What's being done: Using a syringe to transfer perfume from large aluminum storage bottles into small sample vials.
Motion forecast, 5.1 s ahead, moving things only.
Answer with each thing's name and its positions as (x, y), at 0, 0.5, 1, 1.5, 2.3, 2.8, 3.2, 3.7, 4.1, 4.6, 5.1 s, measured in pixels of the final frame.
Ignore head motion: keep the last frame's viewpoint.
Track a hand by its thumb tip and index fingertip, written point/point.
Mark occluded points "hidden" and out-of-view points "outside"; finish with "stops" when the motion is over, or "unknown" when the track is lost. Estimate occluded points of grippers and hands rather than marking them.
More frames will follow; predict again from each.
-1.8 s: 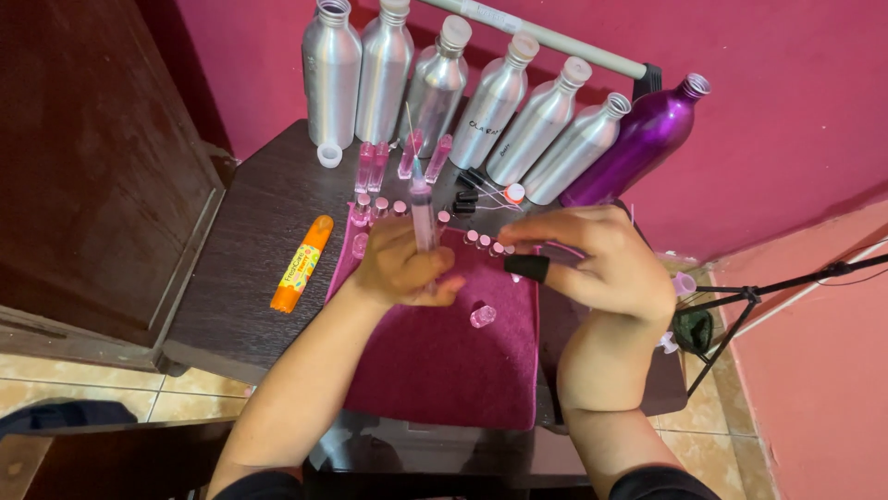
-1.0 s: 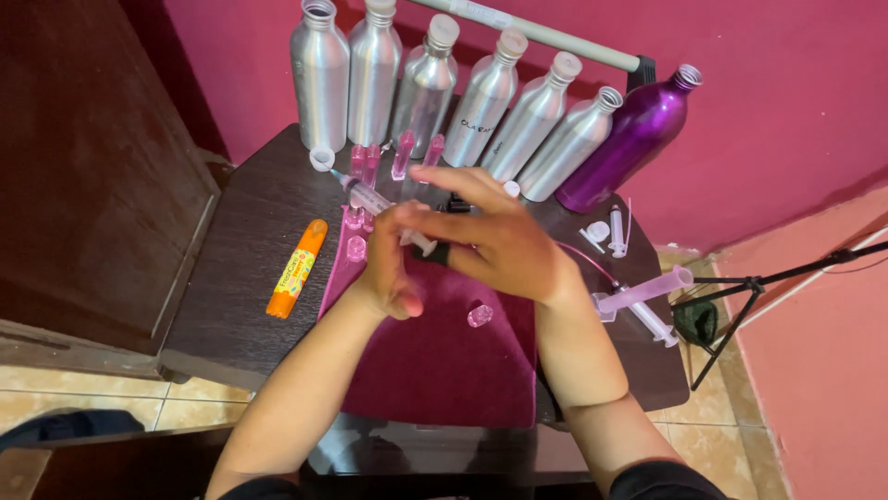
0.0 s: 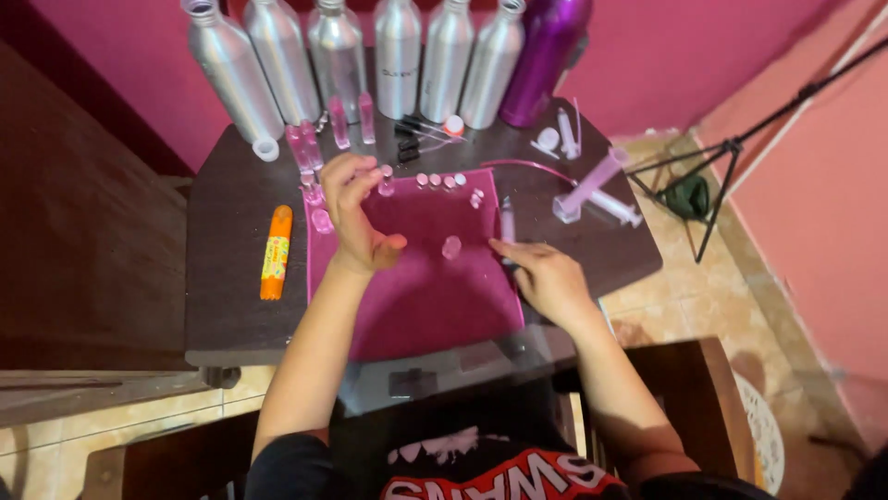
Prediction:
clear plastic syringe with needle: (508, 226) (467, 229) stops
black finger sleeve: (509, 264) (442, 444) (455, 489) (474, 477) (492, 447) (484, 458) (459, 411) (460, 394) (456, 384) (448, 339) (441, 301)
left hand: (406, 249)/(380, 176) (480, 414)/(477, 398) (441, 407)/(459, 378) (494, 409)/(517, 393) (484, 414)/(511, 386) (473, 387)/(476, 377) (437, 356)/(458, 344) (507, 368)/(483, 332) (454, 310)/(450, 306) (479, 285)/(476, 282) (435, 263)/(426, 225)
right hand: (524, 267)/(495, 248) (446, 440)/(422, 391) (473, 474)/(418, 409) (492, 459)/(472, 402) (483, 454)/(461, 368) (496, 437)/(491, 379) (461, 402)/(439, 326) (470, 386)/(446, 309) (453, 373)/(442, 288) (460, 239)/(432, 163) (496, 240)/(482, 230)

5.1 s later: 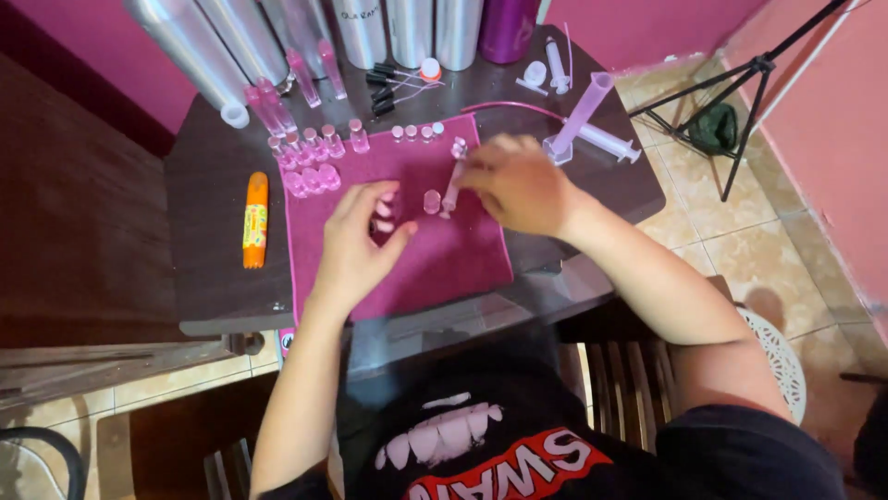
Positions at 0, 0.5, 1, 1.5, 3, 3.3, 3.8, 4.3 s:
black finger sleeve: (411, 265) (405, 226) (403, 288) (167, 133) (186, 133) (181, 141) (198, 143) (203, 142)
left hand: (412, 225)/(397, 185) (314, 226)/(360, 164) (412, 289)/(404, 273) (176, 135)/(169, 123) (185, 137)/(183, 153) (205, 142)/(194, 154) (207, 140)/(195, 152) (193, 134)/(193, 154)
right hand: (479, 195)/(462, 186) (414, 244)/(401, 211) (432, 296)/(418, 266) (485, 257)/(478, 239) (489, 244)/(487, 235) (489, 243)/(486, 235) (490, 243)/(487, 236) (493, 242)/(491, 245)

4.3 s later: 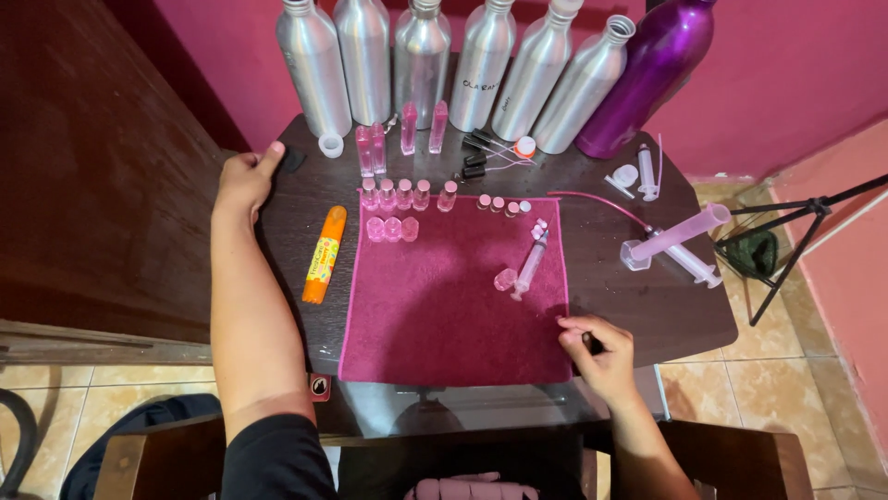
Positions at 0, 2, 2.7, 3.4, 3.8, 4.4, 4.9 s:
clear plastic syringe with needle: (530, 265) (542, 260) (528, 191) (368, 150) (377, 174) (418, 190) (470, 216)
small faceted glass vial: (505, 279) (505, 279) (505, 279) (510, 278) (502, 263) (501, 255) (500, 256)
left hand: (283, 145)/(274, 162) (249, 149)/(255, 144) (537, 189)/(542, 137) (341, 135)/(364, 106) (346, 149)/(367, 141) (399, 159)/(421, 159) (457, 184)/(481, 189)
right hand: (563, 330)/(560, 333) (565, 222)/(549, 213) (531, 210)/(548, 183) (506, 291)/(498, 268) (502, 279)/(499, 253) (496, 267)/(497, 235) (494, 265)/(499, 237)

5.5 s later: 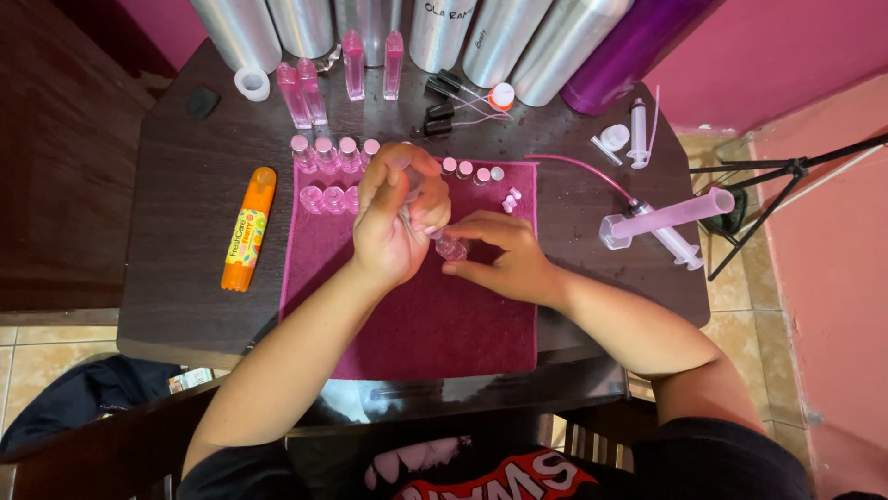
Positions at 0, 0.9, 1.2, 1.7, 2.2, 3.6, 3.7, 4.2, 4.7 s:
clear plastic syringe with needle: (415, 201) (422, 198) (423, 197) (433, 193) (437, 174) (444, 187) stops
left hand: (395, 170)/(431, 169) (404, 177)/(445, 196) (413, 169)/(443, 194) (440, 183)/(459, 173) (464, 199)/(453, 156) (473, 193)/(456, 211) (471, 191)/(450, 205) (463, 191)/(446, 213) (464, 195)/(448, 216)
right hand: (439, 265)/(444, 236) (442, 265)/(449, 233) (438, 266)/(443, 237) (435, 254)/(442, 228) (394, 191)/(406, 161) (431, 132)/(437, 141) (438, 128)/(432, 136) (450, 120)/(437, 129) (452, 126)/(442, 135)

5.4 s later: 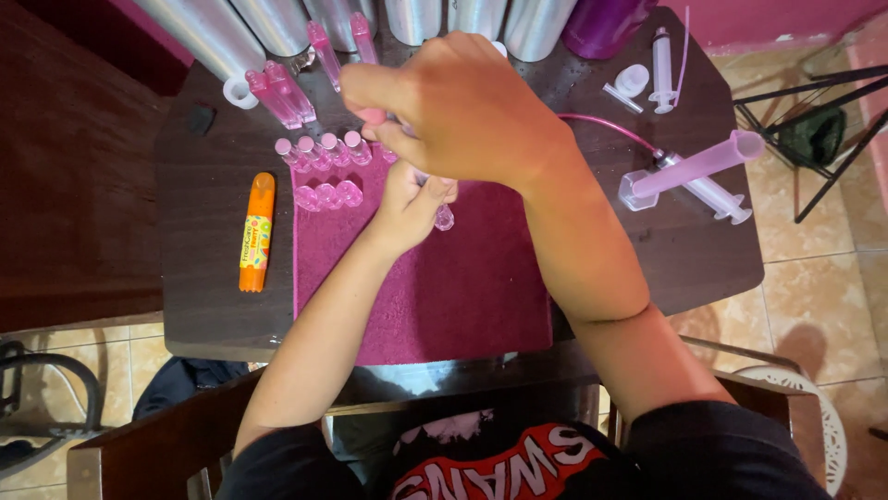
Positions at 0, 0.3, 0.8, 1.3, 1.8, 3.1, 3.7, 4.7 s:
clear plastic syringe with needle: (419, 174) (419, 174) (419, 176) (421, 174) (423, 177) (404, 145) (387, 131) (297, 166)
left hand: (447, 173)/(435, 204) (451, 174)/(443, 200) (453, 177)/(441, 192) (453, 178)/(447, 197) (452, 178)/(447, 200) (369, 131)/(458, 127) (361, 114)/(413, 88) (217, 127)/(309, 182)
right hand: (388, 114)/(386, 113) (387, 128)/(389, 111) (379, 131)/(384, 110) (397, 129)/(395, 113) (385, 123)/(400, 113) (464, 168)/(478, 139) (438, 224)/(436, 192) (436, 224)/(436, 197)

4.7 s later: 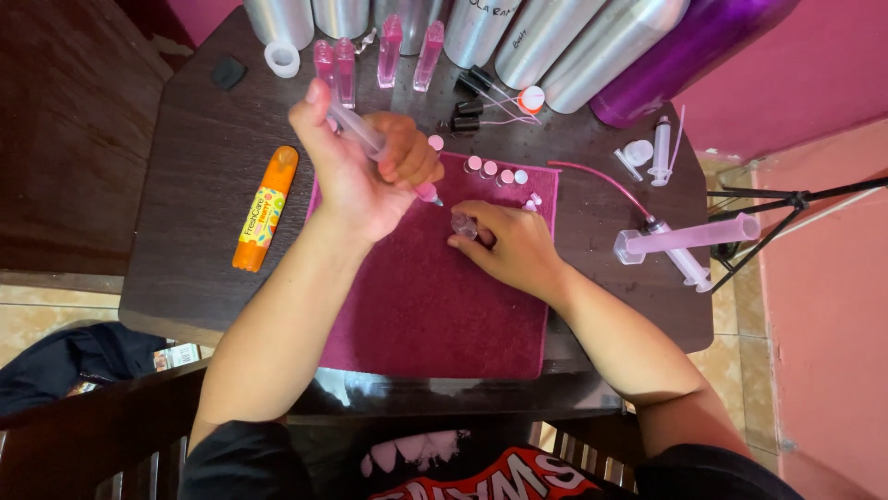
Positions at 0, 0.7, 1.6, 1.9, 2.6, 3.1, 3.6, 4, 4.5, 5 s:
clear plastic syringe with needle: (377, 149) (378, 148) (394, 152) (401, 159) (401, 161) (402, 166) (415, 174) (427, 179) (420, 179) (413, 172)
left hand: (312, 87)/(381, 168) (326, 86)/(377, 165) (340, 90)/(388, 167) (365, 105)/(394, 172) (363, 103)/(401, 178) (372, 112)/(398, 177) (388, 121)/(408, 184) (396, 133)/(418, 194) (390, 138)/(409, 192) (382, 137)/(398, 186)

